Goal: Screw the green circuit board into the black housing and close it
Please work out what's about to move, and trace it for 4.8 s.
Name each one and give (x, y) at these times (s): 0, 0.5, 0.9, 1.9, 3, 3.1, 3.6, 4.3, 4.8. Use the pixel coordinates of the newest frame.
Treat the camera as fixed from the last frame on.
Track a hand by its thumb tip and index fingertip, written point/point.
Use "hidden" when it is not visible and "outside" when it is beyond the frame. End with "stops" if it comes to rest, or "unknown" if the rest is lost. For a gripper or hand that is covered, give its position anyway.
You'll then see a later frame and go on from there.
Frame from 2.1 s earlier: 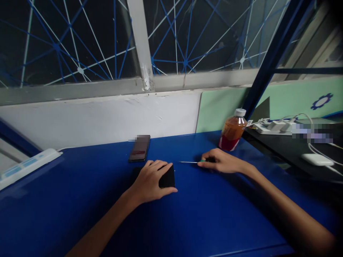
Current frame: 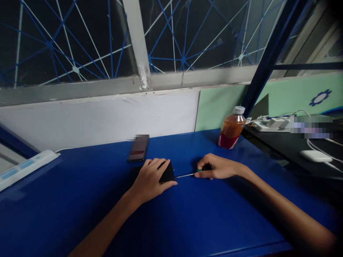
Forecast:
left hand: (177, 183)/(173, 161) (176, 183)/(172, 161) (176, 183)/(171, 161) (175, 182)/(171, 160) (174, 182)/(171, 160) (175, 182)/(171, 160) (173, 182)/(173, 160) (171, 181)/(177, 172) (171, 181)/(176, 173)
right hand: (197, 176)/(208, 180) (197, 177)/(208, 180) (199, 183)/(205, 176) (195, 172)/(203, 178) (196, 179)/(199, 173) (196, 174)/(199, 172) (196, 177)/(202, 175) (196, 173)/(201, 174) (196, 178)/(201, 174)

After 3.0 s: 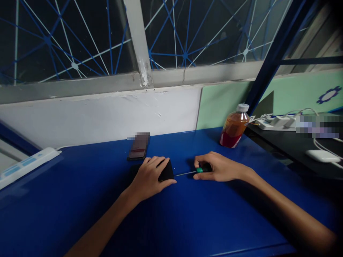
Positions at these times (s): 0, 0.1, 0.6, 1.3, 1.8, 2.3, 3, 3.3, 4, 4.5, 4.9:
screwdriver with green and black handle: (197, 171) (196, 170) (196, 171) (197, 170) (196, 170) (196, 172) (196, 170) (197, 169) (202, 160) (203, 158) (203, 158)
left hand: (175, 181)/(171, 159) (175, 181)/(171, 159) (174, 181)/(173, 159) (171, 180)/(177, 171) (171, 180)/(176, 171) (171, 182)/(177, 176) (170, 179)/(176, 179) (174, 178)/(177, 179) (175, 171)/(178, 164) (178, 181)/(177, 162) (176, 181)/(177, 164)
right hand: (197, 178)/(200, 172) (197, 174)/(200, 172) (196, 177)/(203, 175) (197, 173)/(202, 173) (197, 178)/(202, 173) (196, 180)/(201, 173) (196, 176)/(202, 170) (198, 174)/(202, 168) (203, 165)/(208, 161) (203, 163)/(209, 161) (203, 163)/(208, 160)

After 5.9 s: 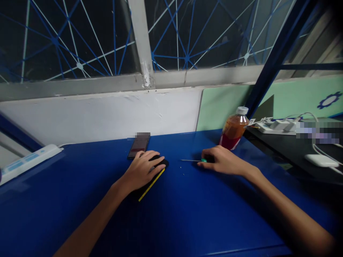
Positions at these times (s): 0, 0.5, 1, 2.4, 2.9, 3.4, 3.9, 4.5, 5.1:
screwdriver with green and black handle: (201, 161) (200, 161) (200, 161) (198, 164) (194, 170) (194, 171) (194, 171) (193, 171) (194, 168)
left hand: (162, 166)/(167, 158) (162, 170)/(166, 160) (158, 163)/(156, 154) (161, 159)/(158, 159) (162, 161)/(161, 161) (163, 163)/(162, 162) (163, 164)/(163, 164) (164, 164)/(162, 165) (168, 166)/(164, 165)
right hand: (200, 164)/(205, 163) (199, 165)/(205, 164) (199, 164)/(205, 164) (197, 166)/(204, 170) (194, 171)/(203, 176) (193, 172)/(204, 178) (192, 172)/(205, 177) (192, 171)/(204, 178) (196, 172)/(198, 171)

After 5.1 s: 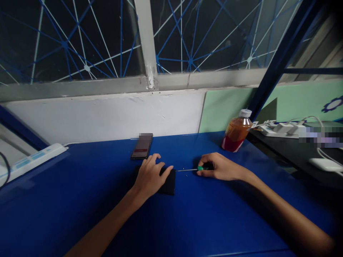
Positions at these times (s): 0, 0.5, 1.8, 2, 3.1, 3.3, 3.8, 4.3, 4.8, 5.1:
left hand: (172, 167)/(167, 166) (179, 178)/(170, 167) (181, 199)/(179, 167) stops
right hand: (199, 174)/(200, 172) (196, 177)/(203, 171) (197, 176)/(202, 170) (197, 166)/(200, 170) (198, 177)/(204, 170) (197, 170)/(202, 172) (198, 176)/(204, 170) (199, 171)/(203, 170) (197, 172)/(200, 171) (198, 174)/(203, 170)

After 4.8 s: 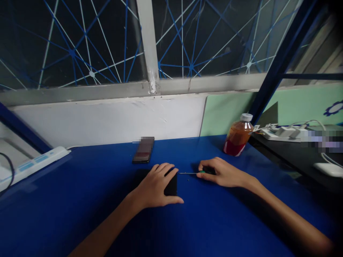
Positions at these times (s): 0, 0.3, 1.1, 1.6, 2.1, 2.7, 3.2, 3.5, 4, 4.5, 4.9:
black rectangular housing: (156, 182) (156, 182) (157, 182) (157, 182) (157, 181) (157, 181) (157, 182) (157, 181) (155, 176) stops
screwdriver with green and black handle: (199, 173) (200, 173) (200, 174) (200, 173) (200, 171) (203, 168) (205, 166) (204, 166) (204, 172) (200, 178) (200, 177)
left hand: (183, 206)/(181, 171) (183, 205)/(181, 170) (183, 206)/(181, 170) (183, 205)/(181, 170) (185, 196)/(185, 174) (185, 195)/(187, 173) (181, 204)/(184, 172) (181, 203)/(182, 172) (180, 190)/(177, 165) (179, 186)/(178, 162) (179, 187)/(179, 163)
right hand: (200, 176)/(203, 175) (200, 179)/(205, 175) (200, 181)/(204, 174) (201, 181)/(206, 175) (202, 178)/(206, 172) (204, 174)/(210, 170) (205, 171)/(211, 169) (204, 171)/(210, 170) (204, 180)/(211, 178) (202, 185)/(209, 183) (202, 185)/(208, 183)

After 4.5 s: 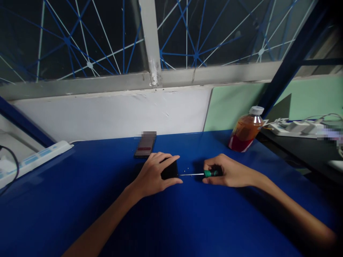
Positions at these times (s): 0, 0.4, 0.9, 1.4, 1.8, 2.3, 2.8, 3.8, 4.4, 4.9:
right hand: (205, 182)/(212, 180) (205, 182)/(211, 179) (204, 181)/(212, 180) (203, 182)/(211, 180) (201, 176)/(210, 179) (203, 181)/(211, 178) (204, 174)/(211, 179) (206, 184)/(213, 179) (206, 182)/(213, 179) (204, 176)/(210, 180)

